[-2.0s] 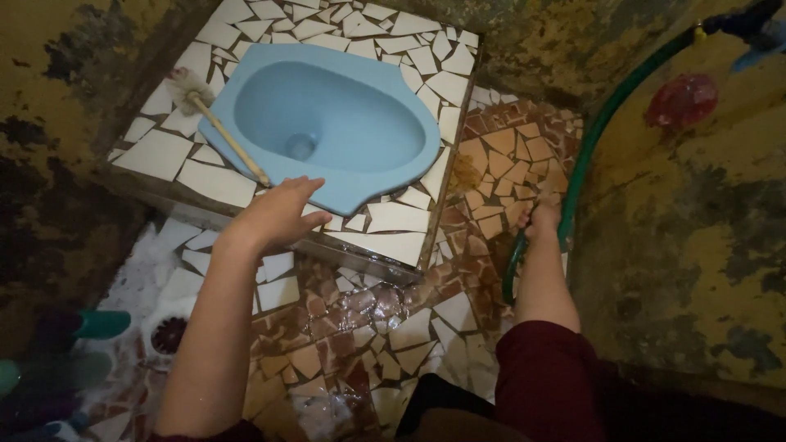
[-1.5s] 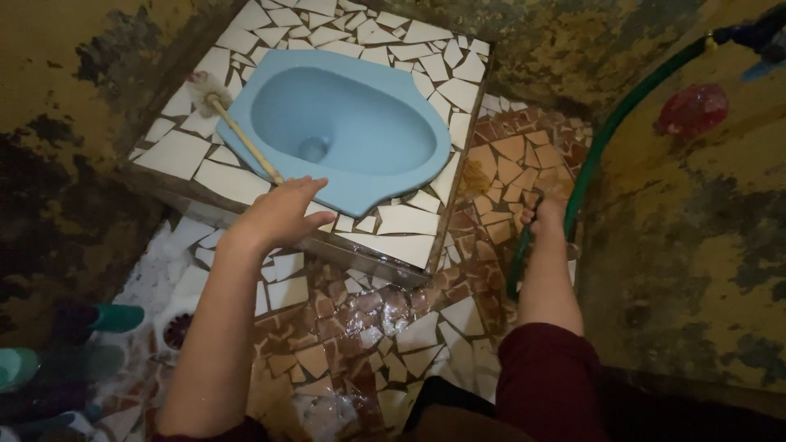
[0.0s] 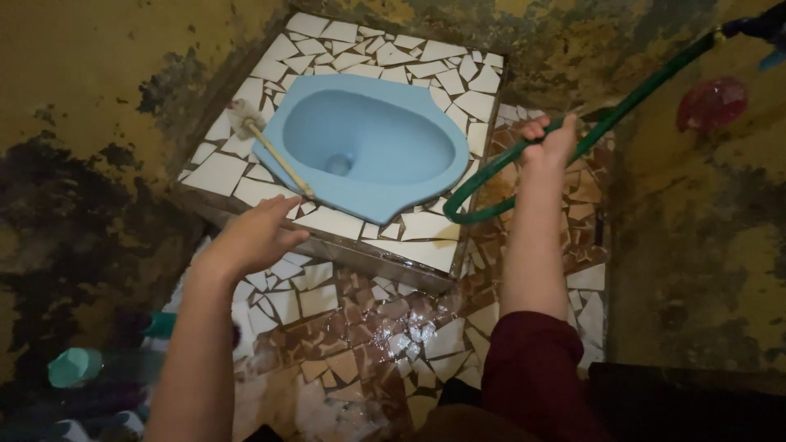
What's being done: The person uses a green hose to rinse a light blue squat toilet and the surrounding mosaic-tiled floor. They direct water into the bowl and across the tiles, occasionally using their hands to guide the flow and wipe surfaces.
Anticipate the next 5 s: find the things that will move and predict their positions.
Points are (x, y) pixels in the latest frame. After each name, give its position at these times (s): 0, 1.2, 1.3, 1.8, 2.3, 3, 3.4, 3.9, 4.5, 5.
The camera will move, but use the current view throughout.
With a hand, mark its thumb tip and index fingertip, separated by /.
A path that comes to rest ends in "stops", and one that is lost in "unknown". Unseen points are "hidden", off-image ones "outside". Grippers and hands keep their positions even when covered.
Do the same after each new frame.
green hose: (587, 141) (564, 186) (560, 191) (568, 189) (601, 200) (608, 159) (611, 148) (607, 157) (602, 175) (603, 183)
left hand: (313, 237)/(298, 200) outside/(386, 415) outside/(395, 440) unknown
right hand: (575, 115)/(549, 123) (452, 123)/(451, 127) (455, 123)/(454, 128) (473, 123)/(474, 124) (549, 162)/(552, 172) (592, 173)/(586, 172) (587, 153)/(579, 161) (581, 163)/(574, 168) (570, 192)/(567, 183) (569, 208)/(558, 191)

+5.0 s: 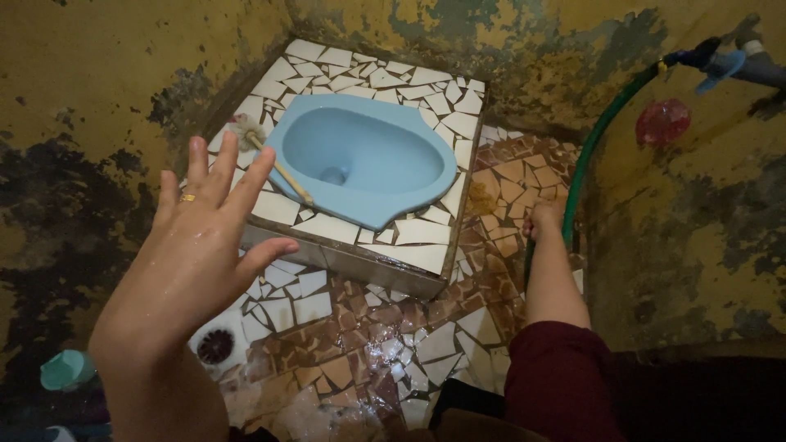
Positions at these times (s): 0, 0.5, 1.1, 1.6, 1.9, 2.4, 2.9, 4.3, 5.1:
right hand: (544, 213)/(535, 199) (555, 214)/(546, 210) (554, 208)/(548, 199) (549, 197)/(542, 199) (542, 196)/(539, 194) (542, 211)/(533, 209) (546, 214)/(541, 203) (567, 220)/(564, 213) (564, 214)/(561, 205)

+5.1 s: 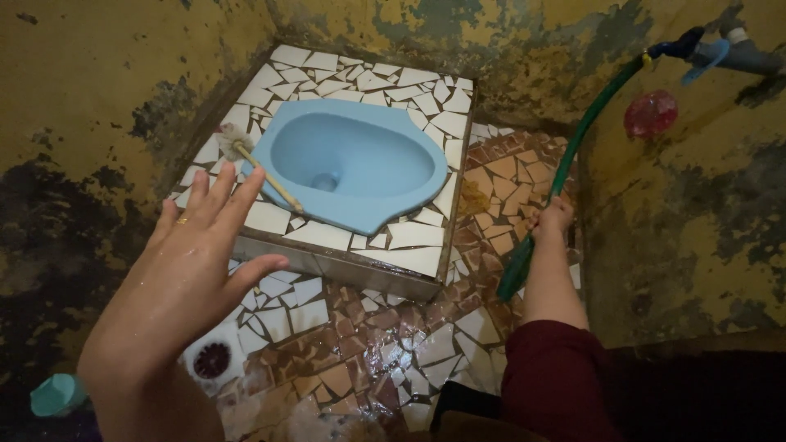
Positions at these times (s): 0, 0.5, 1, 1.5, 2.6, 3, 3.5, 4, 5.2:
green hose: (559, 182) (562, 158) (548, 166) (524, 174) (541, 186) (544, 187) (542, 188) stops
left hand: (284, 265)/(263, 169) (283, 265)/(259, 169) (276, 268)/(251, 174) (263, 276)/(241, 186) (258, 276)/(234, 181) (272, 269)/(249, 170) (269, 272)/(250, 172) (243, 284)/(215, 189) (222, 283)/(190, 188)
right hand: (556, 208)/(553, 199) (559, 175)/(553, 177) (497, 130)/(486, 134) (361, 148)/(360, 148) (549, 209)/(534, 203) (543, 194)/(533, 206) (545, 199)/(531, 208) (506, 187)/(498, 186) (508, 205)/(506, 198)

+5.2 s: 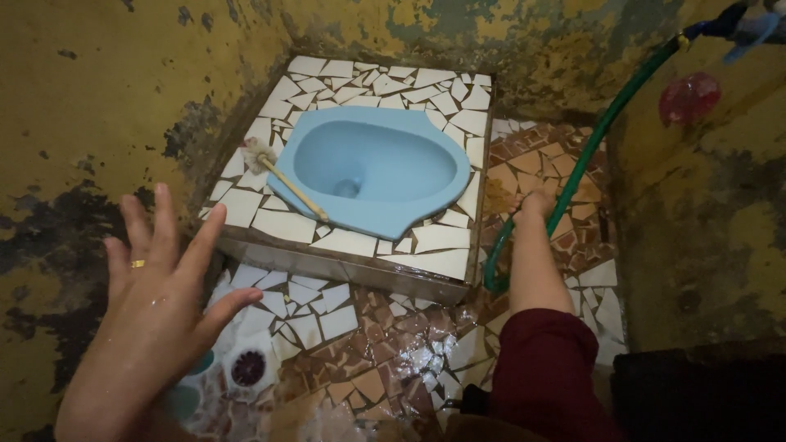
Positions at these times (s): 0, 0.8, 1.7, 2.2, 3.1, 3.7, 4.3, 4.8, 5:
green hose: (570, 188) (579, 183) (591, 183) (584, 183) (555, 178) (473, 214) (500, 226) (504, 207) (524, 203)
left hand: (257, 296)/(222, 205) (285, 286)/(258, 190) (317, 267)/(301, 178) (328, 262)/(314, 176) (283, 289)/(246, 198) (211, 310)/(134, 218) (219, 301)/(141, 214) (220, 304)/(147, 215) (221, 302)/(149, 212)
right hand: (534, 201)/(533, 194) (555, 199)/(549, 196) (572, 201)/(566, 196) (567, 204)/(561, 194) (482, 156)/(470, 168) (305, 191)/(313, 194) (333, 196)/(341, 205) (376, 129)/(378, 140) (403, 114)/(406, 126)

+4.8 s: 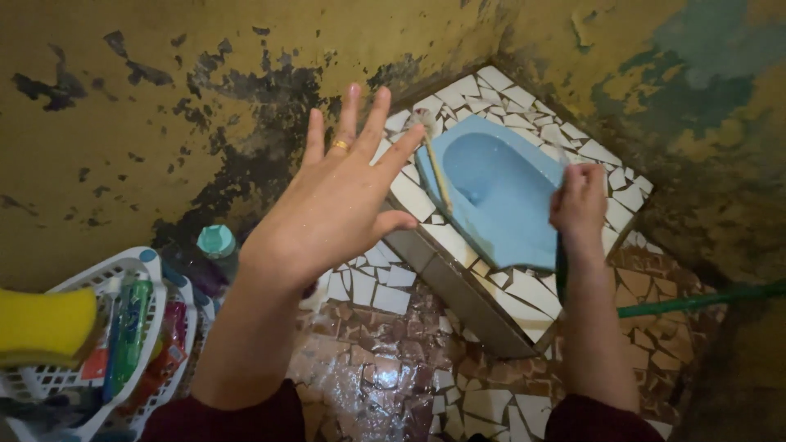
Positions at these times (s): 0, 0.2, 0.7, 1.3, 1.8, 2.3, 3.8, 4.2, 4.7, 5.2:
green hose: (651, 308) (671, 317) (698, 311) (733, 315) (723, 319) (716, 320) (683, 321) (683, 319) (678, 332) (681, 330)
left hand: (412, 224)/(423, 124) (411, 223)/(424, 122) (422, 221)/(436, 128) (441, 232)/(463, 130) (466, 232)/(485, 152) (448, 198)/(448, 120) (428, 185)/(426, 193) (447, 208)/(442, 179) (438, 213)/(431, 182) (425, 219)/(418, 185)
right hand: (572, 167)/(564, 177) (603, 171)/(597, 182) (657, 187)/(645, 197) (713, 263)/(696, 270) (691, 241)/(672, 246) (660, 199)/(648, 207) (451, 215)/(457, 222) (541, 188)/(539, 187) (530, 198)/(524, 194) (601, 192)/(596, 190)

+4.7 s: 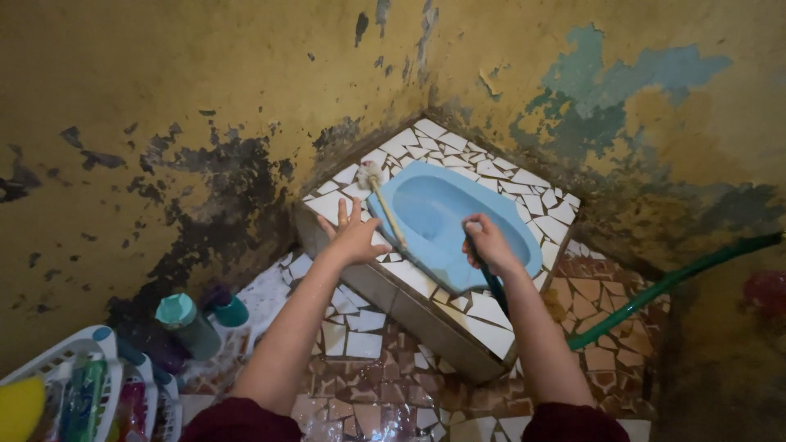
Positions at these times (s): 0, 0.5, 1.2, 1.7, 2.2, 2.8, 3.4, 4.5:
green hose: (614, 319) (618, 318) (652, 309) (651, 321) (649, 332) (631, 324) (659, 298) (644, 315)
left hand: (390, 248)/(380, 221) (379, 255)/(369, 226) (386, 256)/(377, 228) (394, 255)/(386, 227) (398, 255)/(390, 227) (394, 256)/(386, 228) (396, 253)/(387, 225) (405, 260)/(398, 232)
right hand: (469, 223)/(464, 220) (527, 209)/(523, 208) (600, 249)/(598, 249) (585, 269)/(582, 269) (504, 295)/(503, 296) (536, 236)/(532, 237) (648, 318)/(640, 317) (619, 326)/(616, 324)

